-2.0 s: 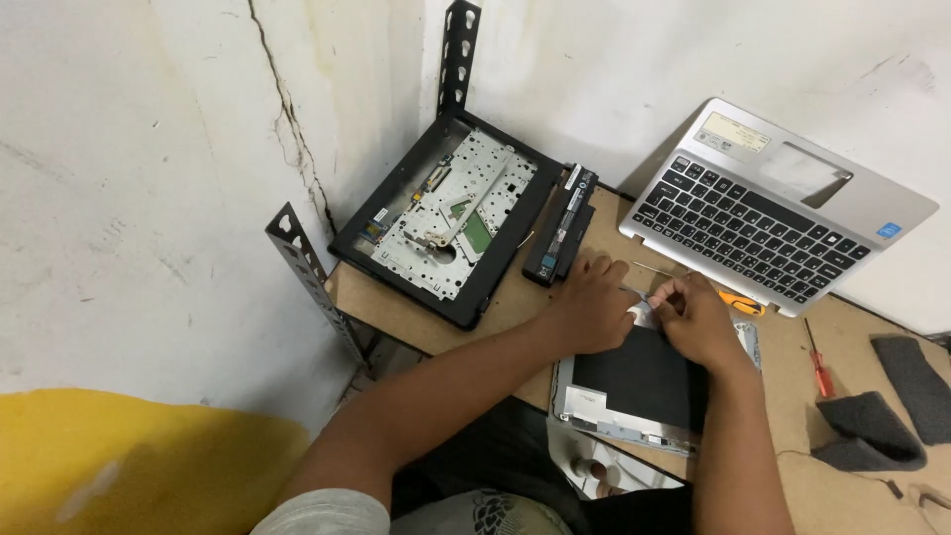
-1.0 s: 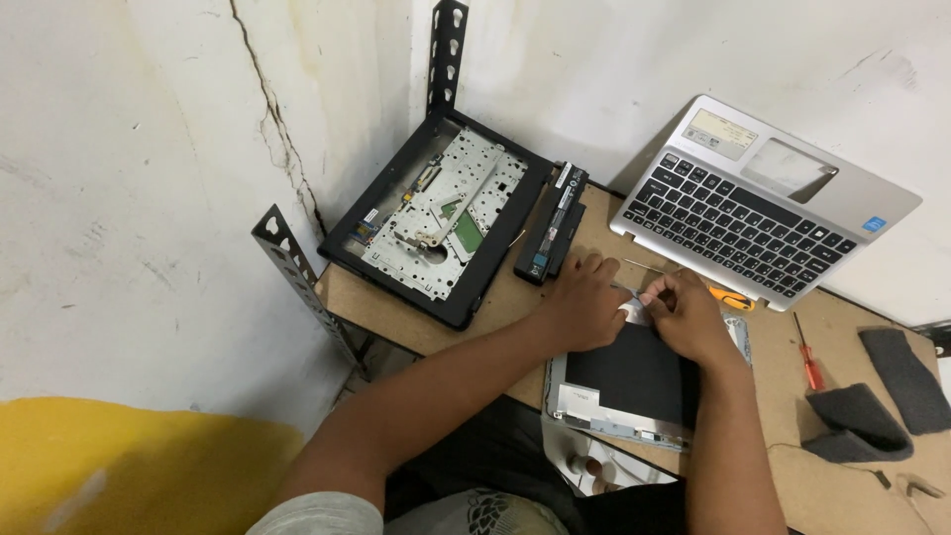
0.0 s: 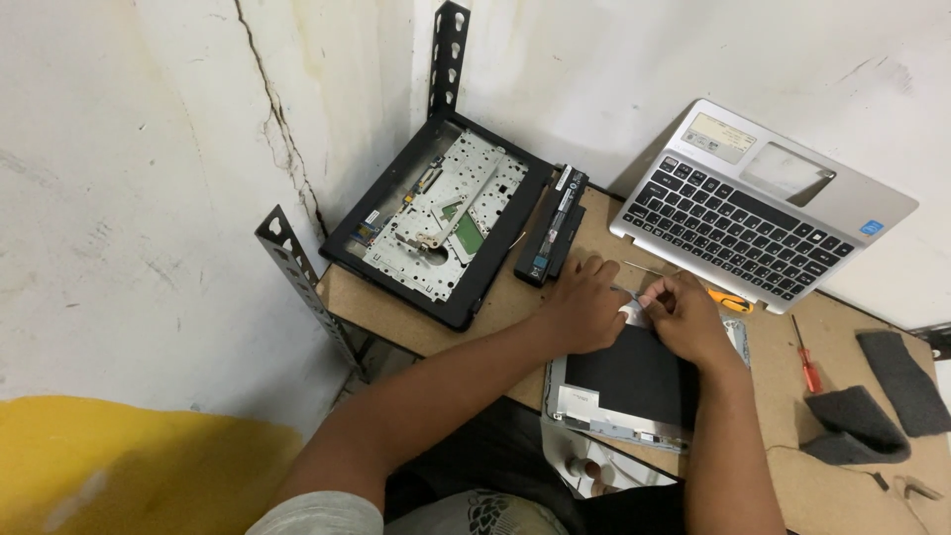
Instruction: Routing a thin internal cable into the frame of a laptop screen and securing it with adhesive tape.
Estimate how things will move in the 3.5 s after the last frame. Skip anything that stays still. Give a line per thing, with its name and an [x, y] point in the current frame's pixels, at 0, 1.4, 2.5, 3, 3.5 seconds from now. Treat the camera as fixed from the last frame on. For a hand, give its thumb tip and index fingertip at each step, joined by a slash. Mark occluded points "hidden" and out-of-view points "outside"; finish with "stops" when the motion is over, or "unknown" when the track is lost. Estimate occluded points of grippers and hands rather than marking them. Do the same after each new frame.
right hand: [645, 302]/[647, 303] [644, 304]/[646, 303] [653, 303]/[653, 301] outside unknown

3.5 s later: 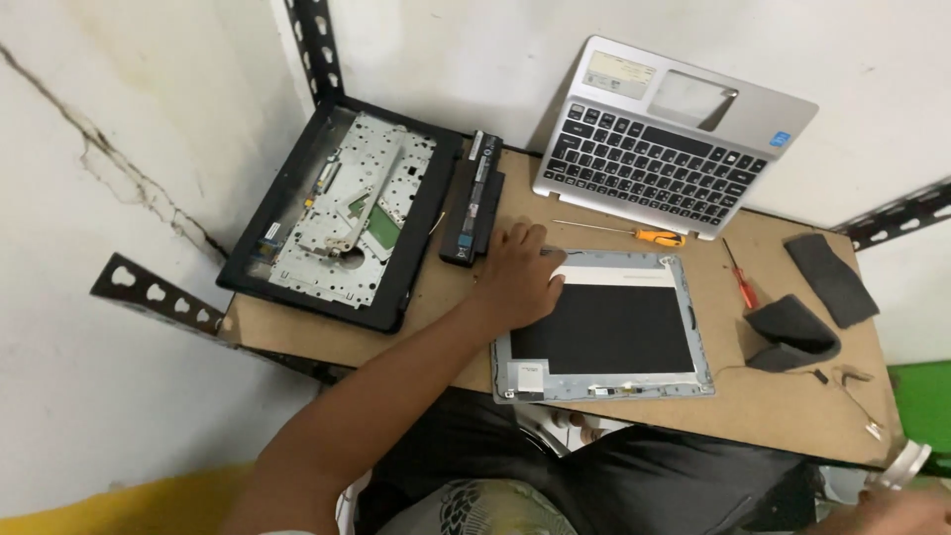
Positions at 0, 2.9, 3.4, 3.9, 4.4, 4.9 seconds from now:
left hand: [559, 279]/[559, 260] [544, 274]/[540, 254] [545, 273]/[541, 254] [545, 274]/[544, 250] stops

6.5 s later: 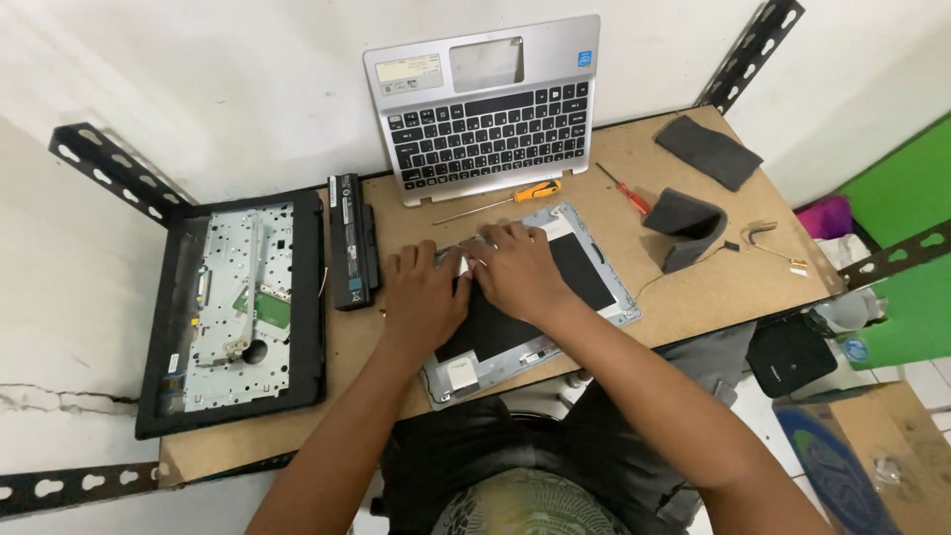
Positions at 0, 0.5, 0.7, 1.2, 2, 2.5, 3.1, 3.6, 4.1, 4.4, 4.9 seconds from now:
left hand: [464, 277]/[454, 253] [468, 272]/[455, 249] [465, 267]/[450, 244] [460, 260]/[458, 254] [428, 267]/[447, 239] [434, 259]/[442, 248] [398, 257]/[392, 233] [384, 246]/[392, 239] [249, 281]/[240, 268] [254, 315]/[246, 300] [251, 317]/[257, 302]
right hand: [474, 266]/[468, 251] [532, 200]/[524, 185] [546, 191]/[534, 174] [549, 196]/[539, 179] [548, 204]/[542, 184] [549, 207]/[540, 191] [555, 204]/[535, 192] [548, 207]/[532, 193] [544, 206]/[533, 191] [545, 204]/[535, 190] [609, 177]/[598, 161]

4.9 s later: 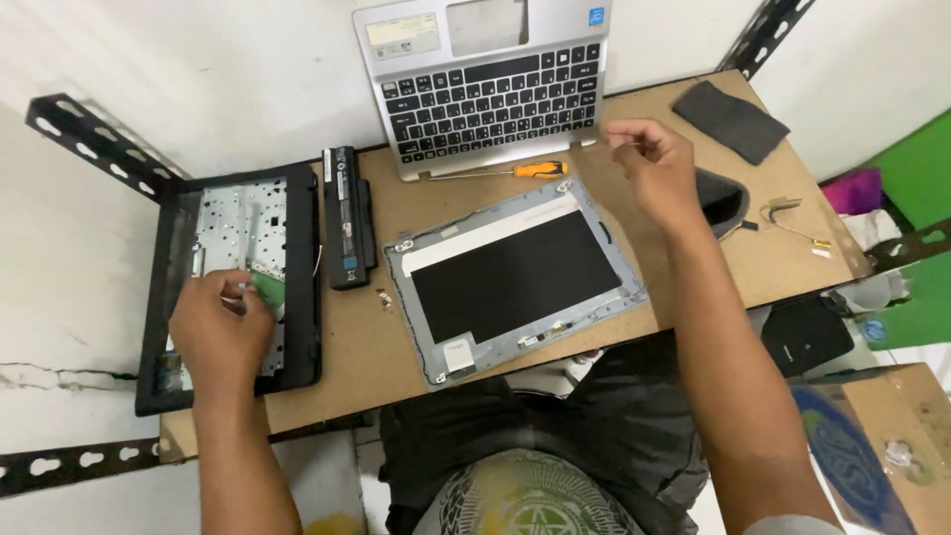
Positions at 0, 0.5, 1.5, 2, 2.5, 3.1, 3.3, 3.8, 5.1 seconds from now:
thin cable with antenna tabs: [722, 238] [722, 238] [669, 269] [670, 279] [677, 283] [673, 290] [672, 289] [674, 292] [674, 298]
folded dark foam sheet: [721, 201] [721, 201] [744, 200] [742, 201] [732, 201] stops
left hand: [244, 295]/[250, 280] [255, 291]/[250, 284] [523, 353]/[531, 327] [487, 350]/[496, 325] [551, 343]/[561, 319] [560, 345]/[568, 322] stops
right hand: [618, 149]/[607, 131] [624, 168]/[614, 158] [681, 274]/[668, 278] [682, 279]/[668, 285] [683, 283]/[681, 281] [682, 290]/[675, 289] [683, 290]/[674, 289] [684, 293]/[677, 293] [685, 304]/[681, 311]

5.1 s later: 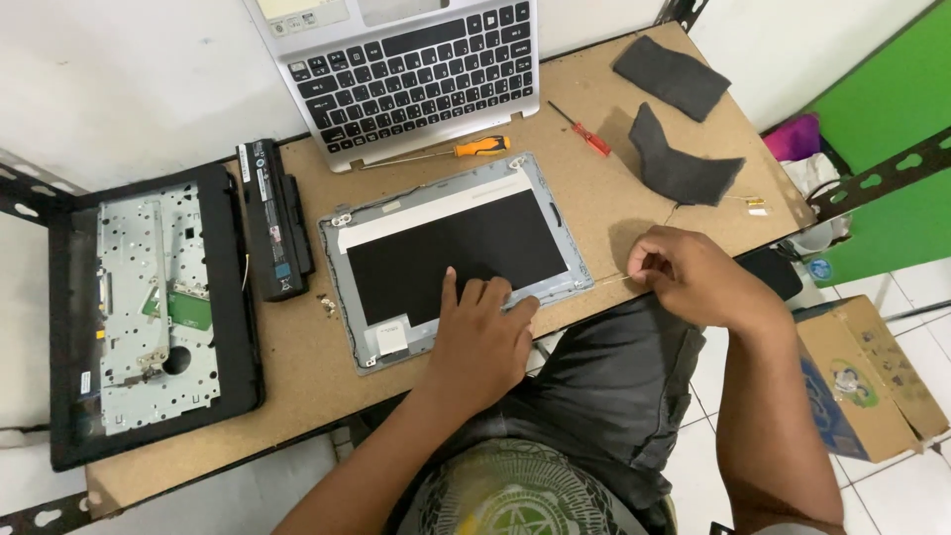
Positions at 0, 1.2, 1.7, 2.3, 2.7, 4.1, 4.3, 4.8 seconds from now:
left hand: [525, 332]/[529, 306] [545, 337]/[543, 302] [553, 346]/[542, 305] [556, 344]/[543, 301] [573, 341]/[556, 295] stops

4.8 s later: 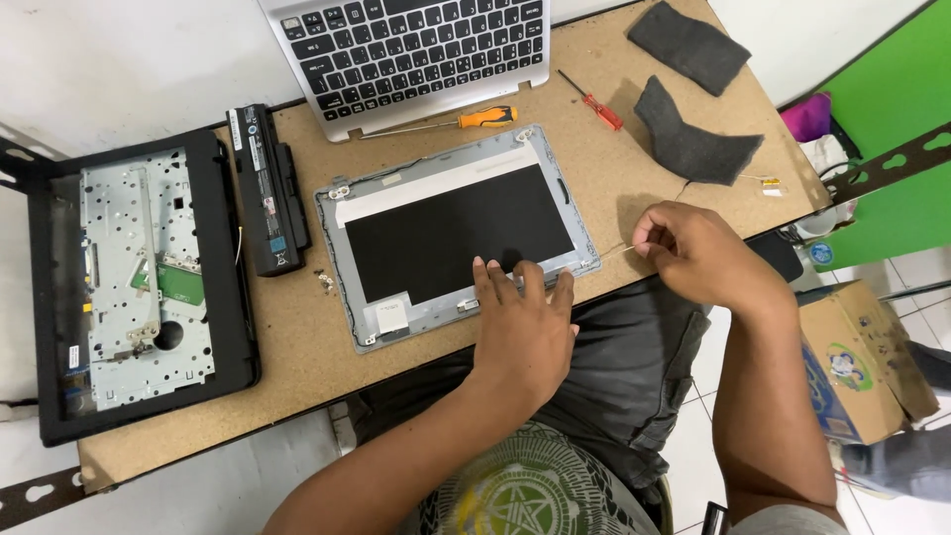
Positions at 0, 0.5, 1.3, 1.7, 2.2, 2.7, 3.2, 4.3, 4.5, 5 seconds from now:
thin cable with antenna tabs: [635, 247] [634, 251] [626, 247] [609, 254] [607, 256] [606, 251] [605, 258] [600, 258] stops
left hand: [575, 326]/[561, 272] [574, 326]/[560, 273] [575, 325]/[571, 272] [573, 328]/[564, 274] [545, 322]/[535, 282] [541, 290]/[537, 274] [545, 278]/[540, 268] [545, 280]/[566, 270] stops
right hand: [662, 251]/[641, 255] [659, 254]/[642, 260] [639, 256]/[627, 253] [603, 265]/[601, 257] [598, 266]/[603, 260] [600, 263]/[604, 255] [600, 267]/[603, 264] [592, 268]/[602, 267] stops

